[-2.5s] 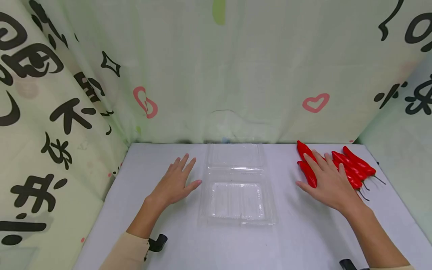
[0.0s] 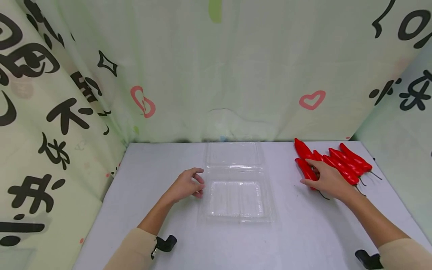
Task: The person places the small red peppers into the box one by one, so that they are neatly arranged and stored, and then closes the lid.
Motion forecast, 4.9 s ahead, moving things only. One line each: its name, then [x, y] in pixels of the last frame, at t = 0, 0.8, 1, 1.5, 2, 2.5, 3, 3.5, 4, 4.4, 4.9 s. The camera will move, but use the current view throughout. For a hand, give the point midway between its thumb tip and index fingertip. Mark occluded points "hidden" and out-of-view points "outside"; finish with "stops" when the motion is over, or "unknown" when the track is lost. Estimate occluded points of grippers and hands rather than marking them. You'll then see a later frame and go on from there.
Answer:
slender red pepper: [306, 171] [306, 171] [306, 171] [305, 171] [304, 171] [302, 167] [300, 165] [290, 164] [277, 165] [265, 167] [253, 171]
right hand: [308, 172] [307, 175] [307, 175] [308, 175] [309, 174] [309, 171] [308, 169] [299, 167] [286, 168] [274, 168] [261, 173]

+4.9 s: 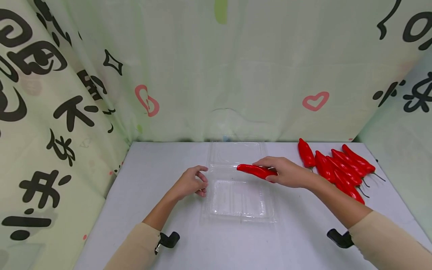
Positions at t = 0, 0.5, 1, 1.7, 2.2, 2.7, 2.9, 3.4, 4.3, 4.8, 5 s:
slender red pepper: [256, 171] [246, 174] [241, 177] [234, 179] stops
right hand: [264, 172] [255, 174] [249, 177] [243, 179] [243, 183] [244, 184] [244, 184] [244, 182] [246, 180] [255, 176] [260, 173]

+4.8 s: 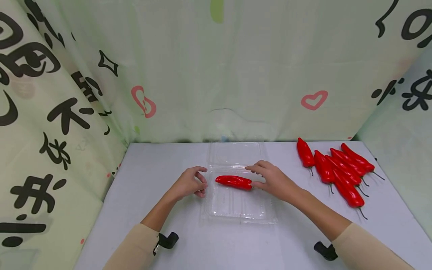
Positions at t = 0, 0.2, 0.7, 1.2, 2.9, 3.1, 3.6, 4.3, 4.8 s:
right hand: [254, 177] [259, 174] [277, 165] [298, 155] [309, 148] [309, 148] [307, 150] stops

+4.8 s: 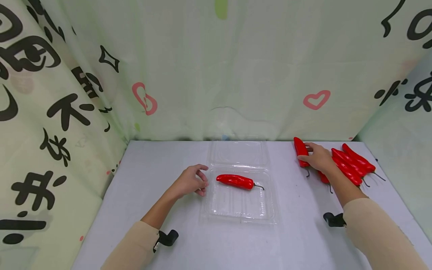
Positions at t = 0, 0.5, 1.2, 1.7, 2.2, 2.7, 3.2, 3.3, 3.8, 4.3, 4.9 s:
plump red pepper: [301, 152] [302, 152] [305, 151] [300, 154] [293, 156] [282, 161] [270, 167] [268, 167] [255, 171] [243, 174] [234, 178]
right hand: [306, 152] [308, 152] [309, 150] [305, 153] [297, 156] [287, 161] [275, 166] [273, 167] [260, 171] [250, 174] [241, 178]

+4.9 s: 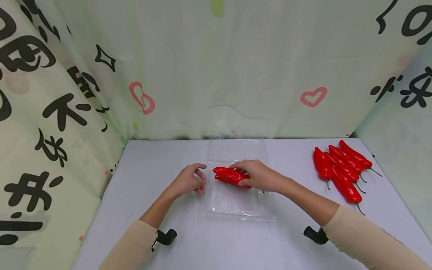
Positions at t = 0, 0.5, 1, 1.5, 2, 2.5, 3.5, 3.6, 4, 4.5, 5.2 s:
plump red pepper: [233, 176] [234, 183] [234, 186] stops
right hand: [240, 176] [241, 183] [242, 186] [241, 187] [241, 188] [242, 189] [246, 184] [248, 183] [260, 178] [284, 172] [308, 166]

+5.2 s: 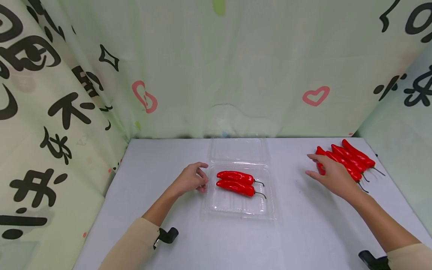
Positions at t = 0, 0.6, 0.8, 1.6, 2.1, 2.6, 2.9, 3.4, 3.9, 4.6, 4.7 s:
broad red pepper: [323, 161] [323, 161] [323, 161] [323, 163] [322, 163] [319, 162] [318, 163] [318, 163] [318, 163] [315, 162] [314, 161]
right hand: [310, 165] [327, 160] [329, 160] [329, 159] [328, 160] [324, 163] [324, 163] [323, 163] [322, 163] [318, 162] [317, 161]

